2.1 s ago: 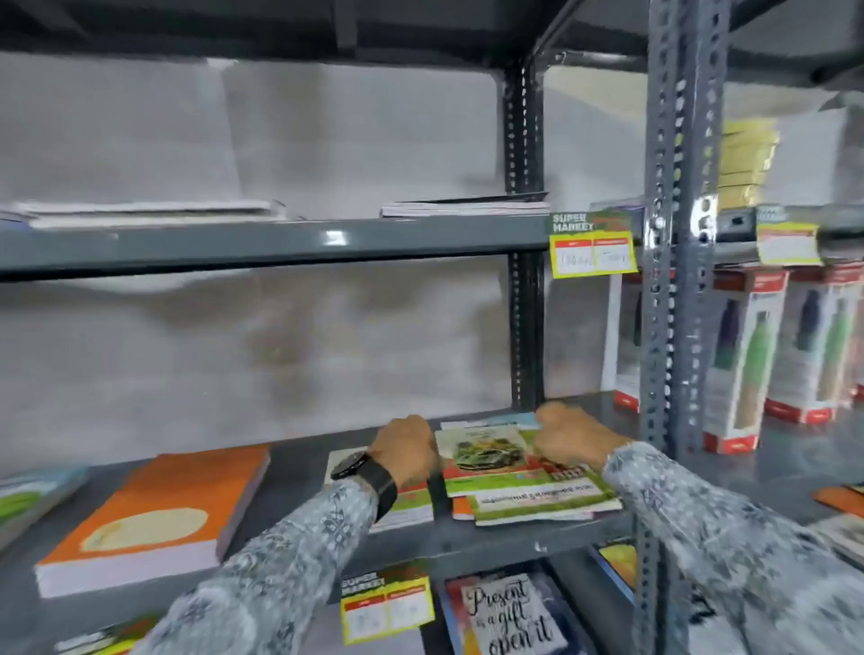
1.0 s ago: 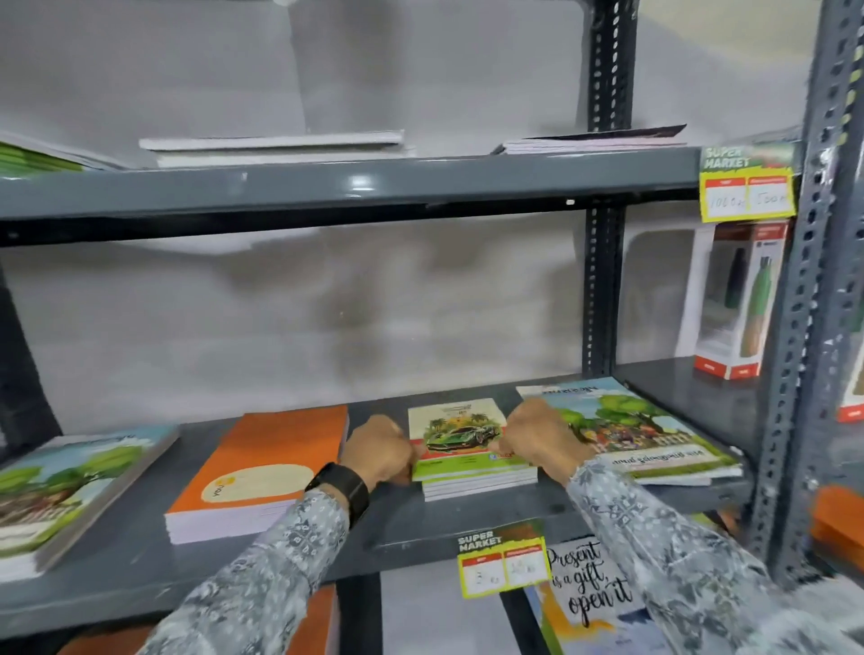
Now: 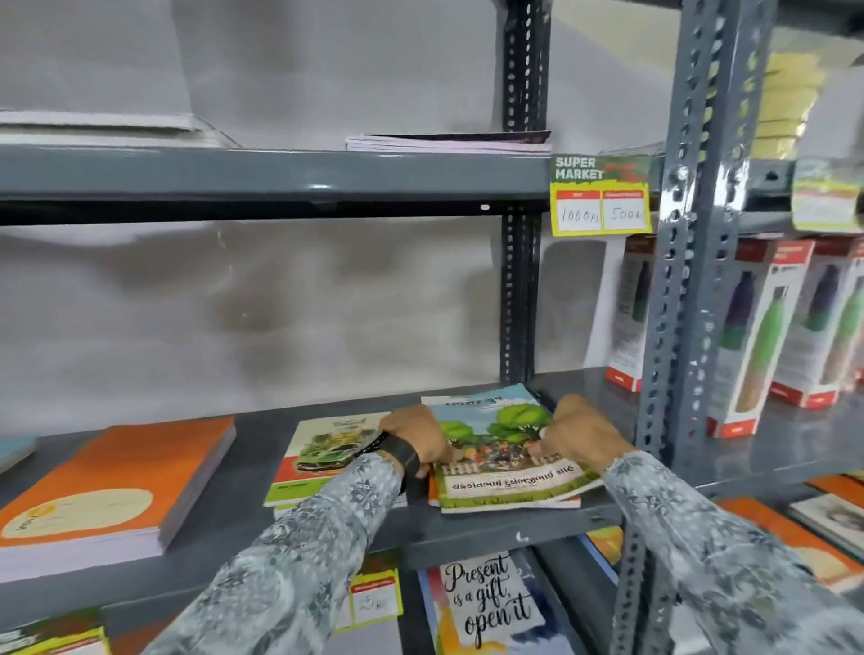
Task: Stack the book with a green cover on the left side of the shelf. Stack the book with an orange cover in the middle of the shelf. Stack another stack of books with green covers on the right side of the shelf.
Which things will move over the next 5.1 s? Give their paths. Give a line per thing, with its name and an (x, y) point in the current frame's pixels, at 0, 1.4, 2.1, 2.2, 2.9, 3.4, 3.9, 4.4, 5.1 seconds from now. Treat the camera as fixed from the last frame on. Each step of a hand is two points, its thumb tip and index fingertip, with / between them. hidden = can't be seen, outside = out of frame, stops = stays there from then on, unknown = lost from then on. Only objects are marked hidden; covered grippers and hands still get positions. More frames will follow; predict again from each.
green playground-cover book: (502, 446) outside outside stops
orange notebook: (433, 489) (433, 489) (433, 489) (433, 489) (502, 452) (310, 401) (76, 467) (106, 474) (106, 474)
green car-cover notebook: hidden hidden hidden hidden hidden (519, 444) (519, 444) (519, 444) (483, 449)
left hand: (464, 452)/(435, 450) outside (102, 341)/(123, 334) (217, 338)/(233, 331) (450, 455)/(437, 460) (284, 402)/(279, 410) (46, 460)/(33, 473) (163, 394)/(172, 390) (453, 446)/(438, 453)
right hand: (525, 454)/(554, 433) outside (190, 346)/(204, 316) (301, 337)/(312, 313) (534, 465)/(555, 449) (367, 410)/(380, 381) (148, 471)/(171, 458) (259, 400)/(273, 371) (525, 462)/(531, 448)

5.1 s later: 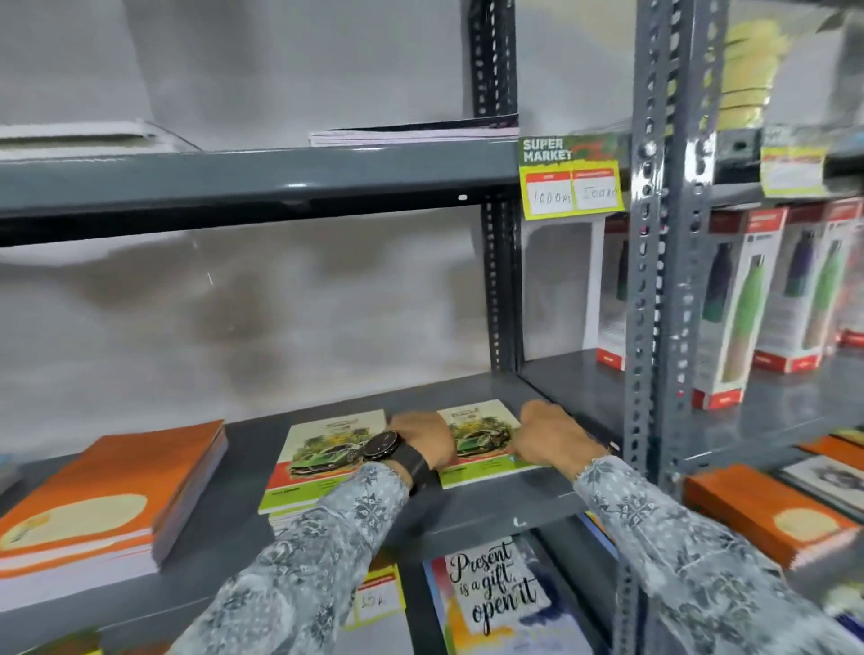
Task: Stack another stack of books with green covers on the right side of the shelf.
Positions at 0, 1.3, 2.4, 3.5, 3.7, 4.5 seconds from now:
green car-cover notebook: (479, 439) (362, 445) stops
left hand: (446, 438)/(431, 446) (274, 513)/(272, 478) (275, 508)/(274, 496) (265, 492)/(268, 487) (275, 467)/(283, 492) (278, 472)/(285, 488)
right hand: (518, 448)/(524, 434) (375, 487)/(368, 466) (393, 482)/(383, 468) (387, 470)/(382, 459) (384, 434)/(379, 459) (378, 439)/(380, 466)

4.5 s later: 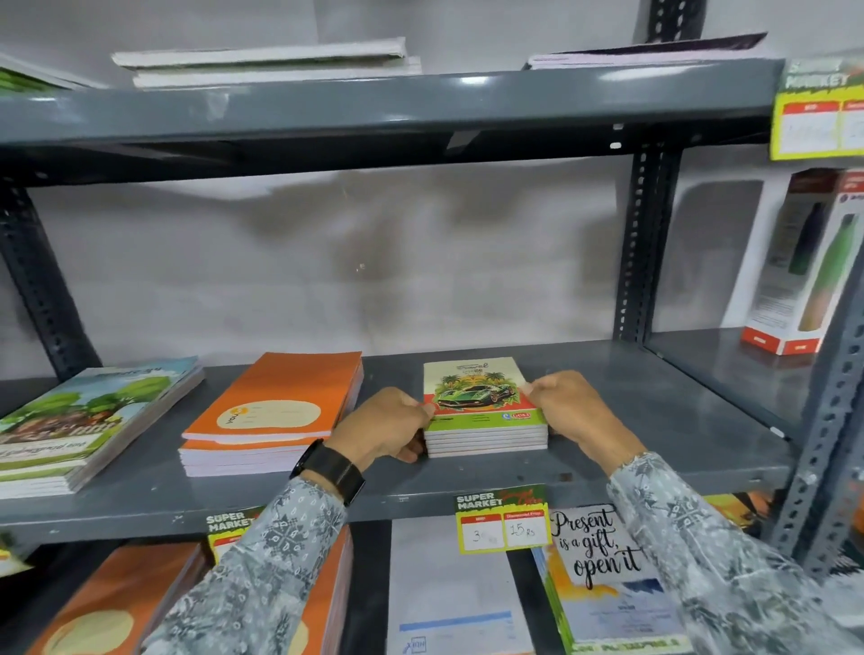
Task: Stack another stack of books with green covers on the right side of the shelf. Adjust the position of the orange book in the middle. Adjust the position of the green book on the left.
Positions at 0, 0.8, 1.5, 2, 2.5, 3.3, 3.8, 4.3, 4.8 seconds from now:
green playground-cover book: (84, 412) (84, 412) (84, 412) (84, 412) (84, 412) (84, 412) (101, 415) (54, 425) (6, 431)
orange notebook: (281, 396) (271, 400) (268, 400) (270, 401) (274, 402) (229, 408) stops
green car-cover notebook: (479, 393) (531, 384) stops
left hand: (432, 402)/(433, 418) (199, 438)/(203, 406) (199, 442)/(200, 416) (183, 392)/(187, 411) (215, 425)/(219, 423) (97, 382)/(116, 368) outside outside outside
right hand: (524, 386)/(524, 412) (307, 445)/(310, 420) (306, 454)/(307, 425) (330, 386)/(341, 393) (339, 405)/(330, 397) (259, 358)/(269, 334) (30, 467)/(62, 445) (25, 480)/(42, 452) (62, 426)/(107, 408)

